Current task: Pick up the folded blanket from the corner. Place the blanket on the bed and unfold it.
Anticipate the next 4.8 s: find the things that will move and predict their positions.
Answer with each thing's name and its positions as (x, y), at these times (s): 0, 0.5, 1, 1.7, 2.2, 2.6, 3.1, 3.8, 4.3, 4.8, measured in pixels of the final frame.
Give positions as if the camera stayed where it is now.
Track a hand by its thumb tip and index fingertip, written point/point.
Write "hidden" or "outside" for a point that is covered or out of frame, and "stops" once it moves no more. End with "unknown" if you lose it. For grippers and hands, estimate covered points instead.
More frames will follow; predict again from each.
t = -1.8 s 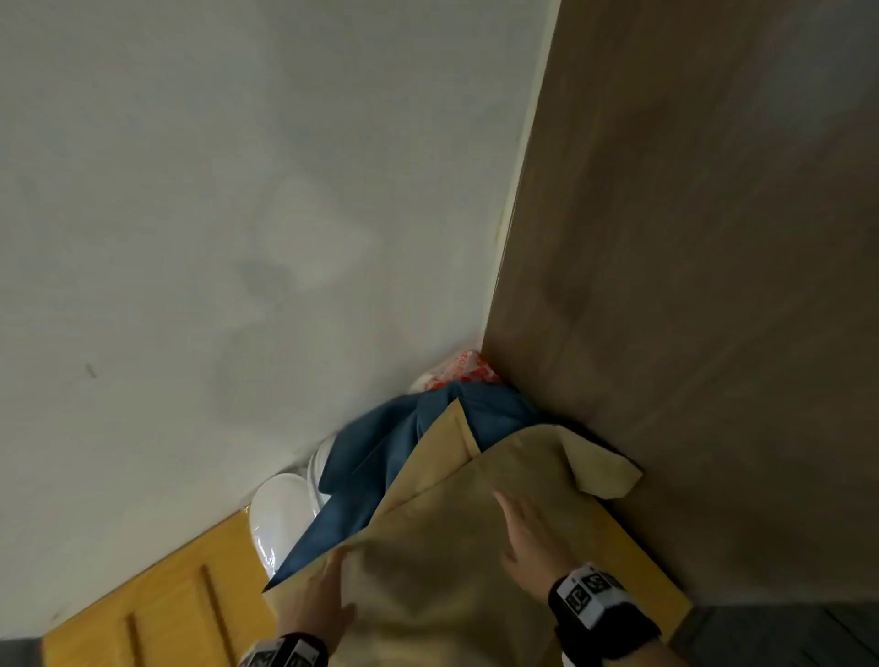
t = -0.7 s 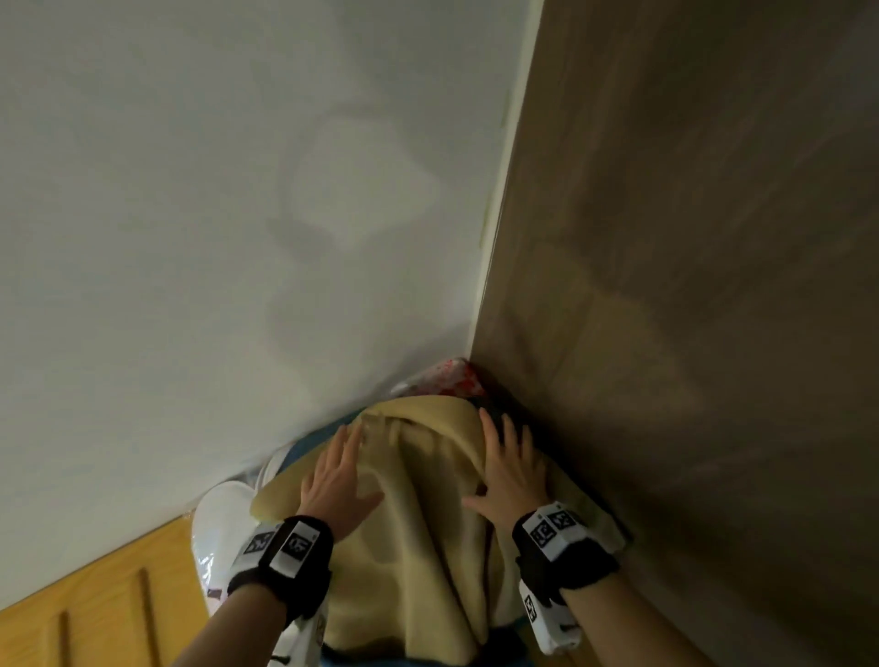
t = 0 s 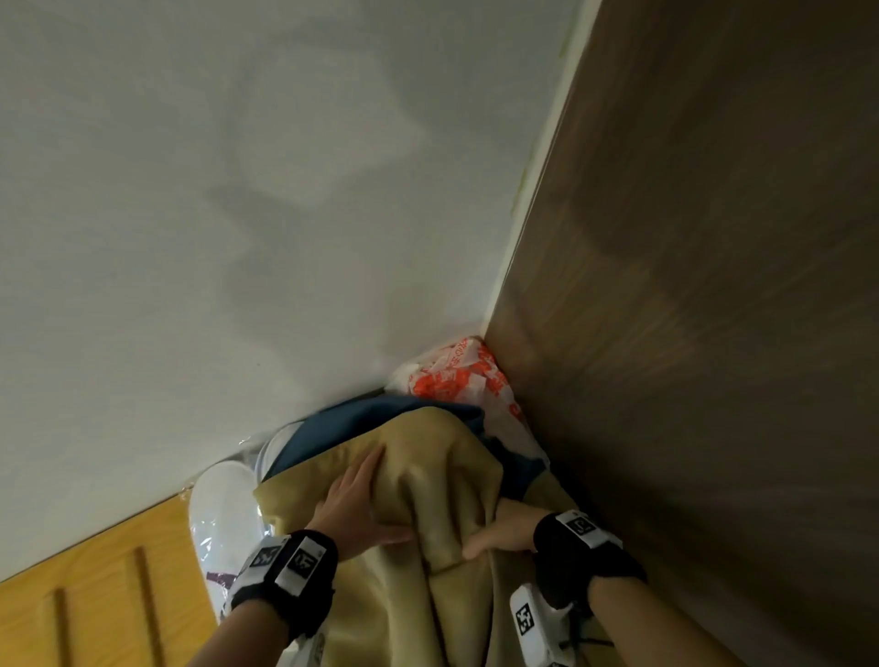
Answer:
blue and tan blanket: (419, 529) (430, 531) (444, 588) outside hidden hidden hidden hidden hidden hidden
left hand: (413, 533)/(381, 441) (395, 523)/(346, 428) (387, 577)/(380, 544) outside unknown
right hand: (457, 550)/(466, 509) (472, 539)/(513, 472) (490, 590)/(497, 549) outside unknown

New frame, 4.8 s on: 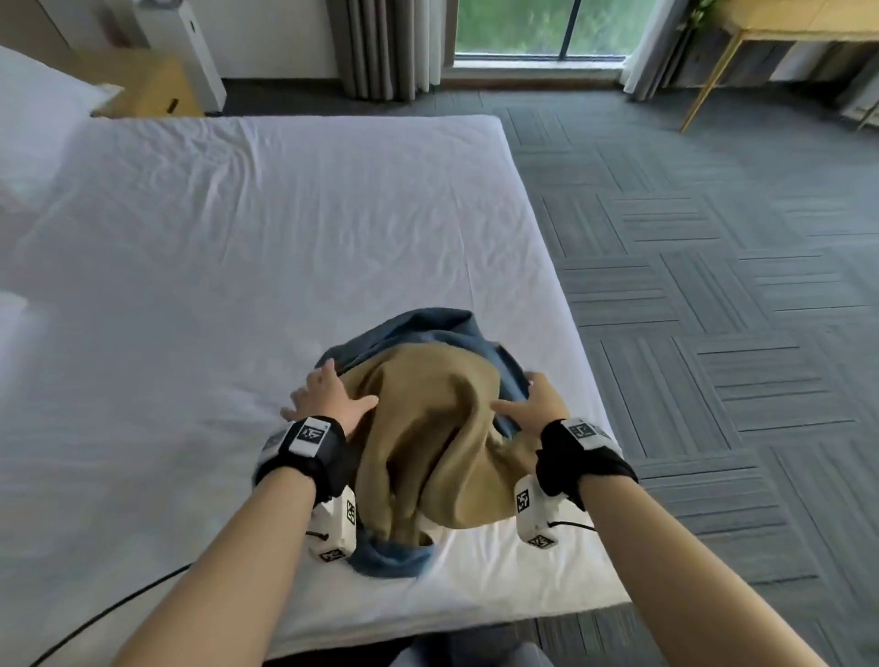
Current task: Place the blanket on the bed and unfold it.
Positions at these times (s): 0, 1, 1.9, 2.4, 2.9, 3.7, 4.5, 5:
blue and tan blanket: (423, 433) (418, 428) (431, 420) (423, 430) (407, 473) (399, 494) (402, 474) (402, 470)
left hand: (375, 394)/(329, 359) (404, 526)/(339, 510) (417, 415)/(367, 396) (392, 516)/(388, 513) (313, 586)/(317, 582) (287, 618)/(284, 617) (328, 597)/(282, 571) (301, 556)/(303, 578)
right hand: (488, 402)/(523, 374) (449, 433)/(469, 405) (450, 534)/(432, 505) (490, 535)/(492, 516) (473, 582)/(473, 583) (492, 540)/(491, 532) (429, 602)/(444, 534) (429, 575)/(433, 518)

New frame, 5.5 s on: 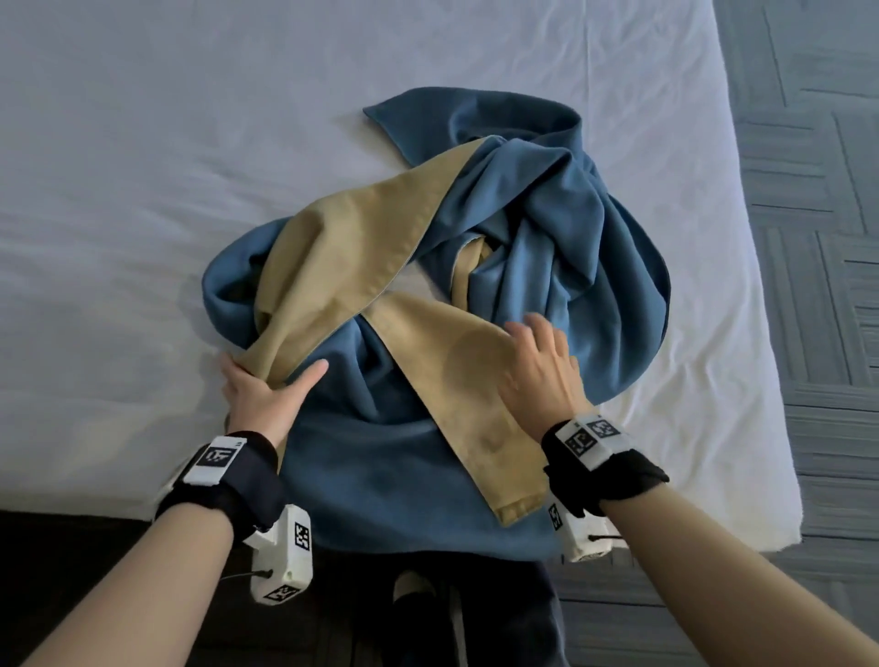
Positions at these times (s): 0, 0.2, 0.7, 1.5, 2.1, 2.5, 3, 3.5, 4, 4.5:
blue and tan blanket: (446, 314) (452, 303) (478, 264) (473, 203) (449, 106) (455, 148) (452, 167) (462, 208) (447, 253) (441, 271)
left hand: (323, 363)/(230, 349) (340, 326)/(246, 322) (398, 245)/(392, 225) (480, 217)/(399, 155) (425, 229)/(385, 154) (421, 204)/(385, 175) (386, 341)/(359, 331) (369, 393)/(352, 387) (284, 478)/(260, 443) (289, 495)/(262, 483)
right hand: (515, 367)/(510, 321) (537, 304)/(581, 229) (538, 269)/(547, 249) (496, 256)/(545, 195) outside (474, 193)/(490, 193) (477, 315)/(473, 307) (562, 351)/(573, 365) (604, 500)/(615, 491) (601, 500)/(633, 527)

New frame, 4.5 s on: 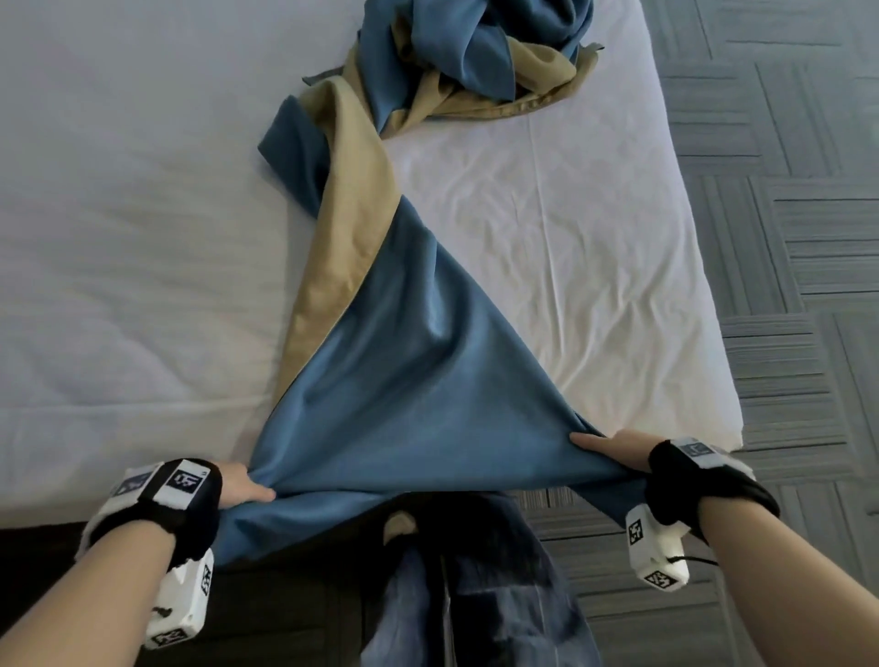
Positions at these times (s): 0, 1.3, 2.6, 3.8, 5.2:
blue and tan blanket: (398, 241) (374, 259) (373, 247) (351, 185) (334, 197)
left hand: (279, 471)/(250, 466) (343, 448)/(309, 421) (335, 386)/(324, 352) (260, 222)/(267, 241) (252, 215)/(239, 211)
right hand: (569, 434)/(600, 456) (488, 416)/(508, 399) (483, 367)/(449, 357) (466, 236)/(469, 236) (409, 180)/(395, 185)

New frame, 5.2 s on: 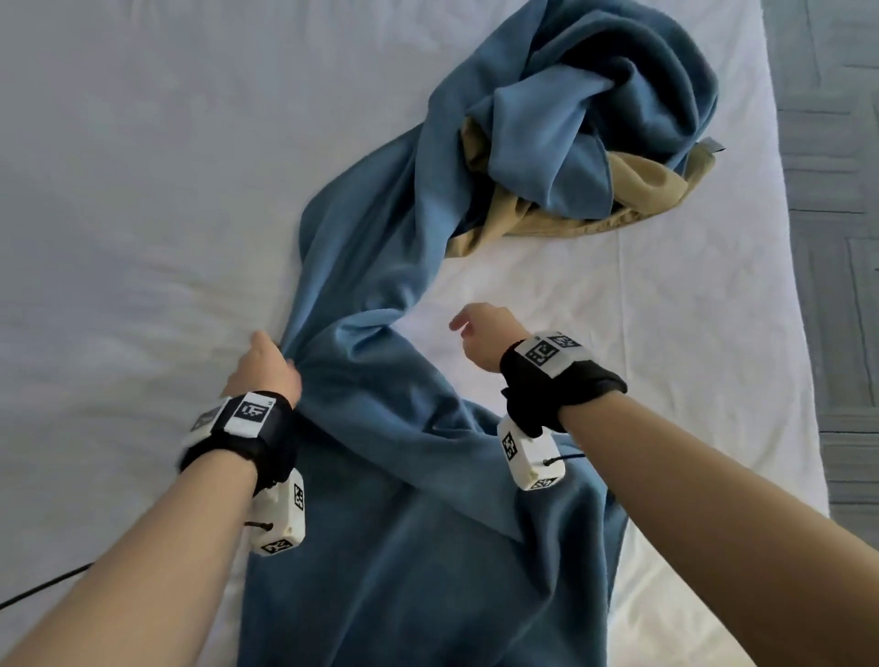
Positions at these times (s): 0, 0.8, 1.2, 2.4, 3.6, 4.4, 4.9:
blue and tan blanket: (378, 330) (361, 347) (355, 337) (475, 343) (473, 350) (491, 360) (510, 371)
left hand: (284, 363)/(270, 353) (319, 327)/(338, 327) (320, 322)/(331, 320) (398, 377)/(367, 333) (422, 310)/(404, 347) (461, 320)/(455, 315) (527, 414)/(487, 353)
right hand: (471, 336)/(451, 329) (381, 381)/(397, 319) (387, 348)/(358, 325) (629, 293)/(616, 285) (560, 393)/(567, 388) (621, 434)/(623, 436) (658, 472)/(646, 470)

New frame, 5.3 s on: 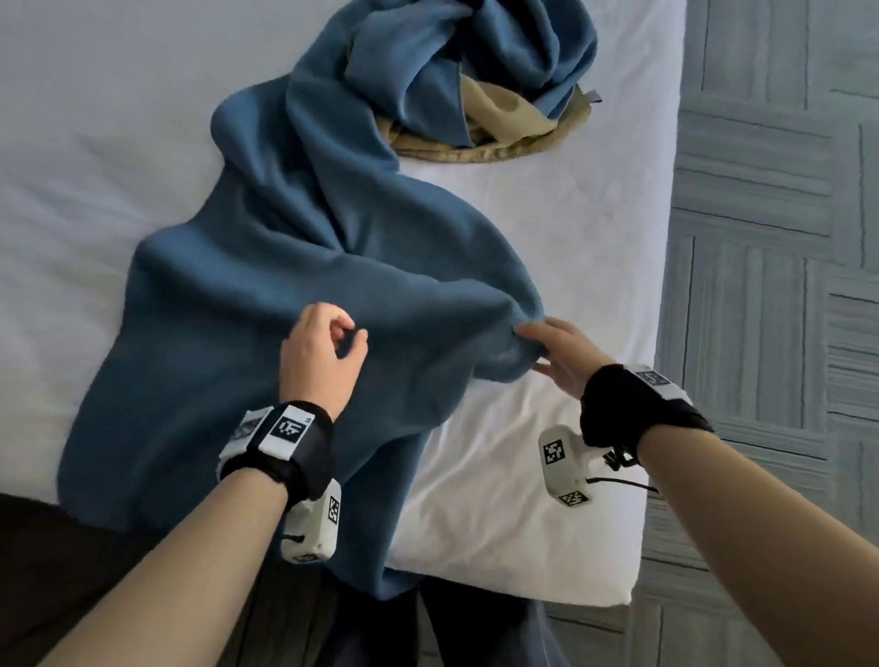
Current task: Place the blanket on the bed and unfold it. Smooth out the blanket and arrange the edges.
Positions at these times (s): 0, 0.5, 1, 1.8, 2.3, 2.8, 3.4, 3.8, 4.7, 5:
blue and tan blanket: (350, 268) (320, 321) (333, 355) (374, 302) (379, 242) (397, 200) (378, 191) (379, 102) (404, 28) (400, 13)
left hand: (363, 333)/(354, 328) (386, 537)/(357, 511) (453, 511)/(413, 474) (474, 577)/(436, 536) (485, 355)/(478, 330) (519, 209)/(502, 198) (467, 152)/(421, 131) (491, 84)/(431, 28) outside/(472, 8) outside
right hand: (511, 330)/(504, 324) (450, 398)/(455, 393) (466, 444)/(451, 443) (535, 370)/(539, 332) (542, 175)/(539, 113) (544, 166)/(493, 93) (528, 104)/(507, 110) outside outside outside

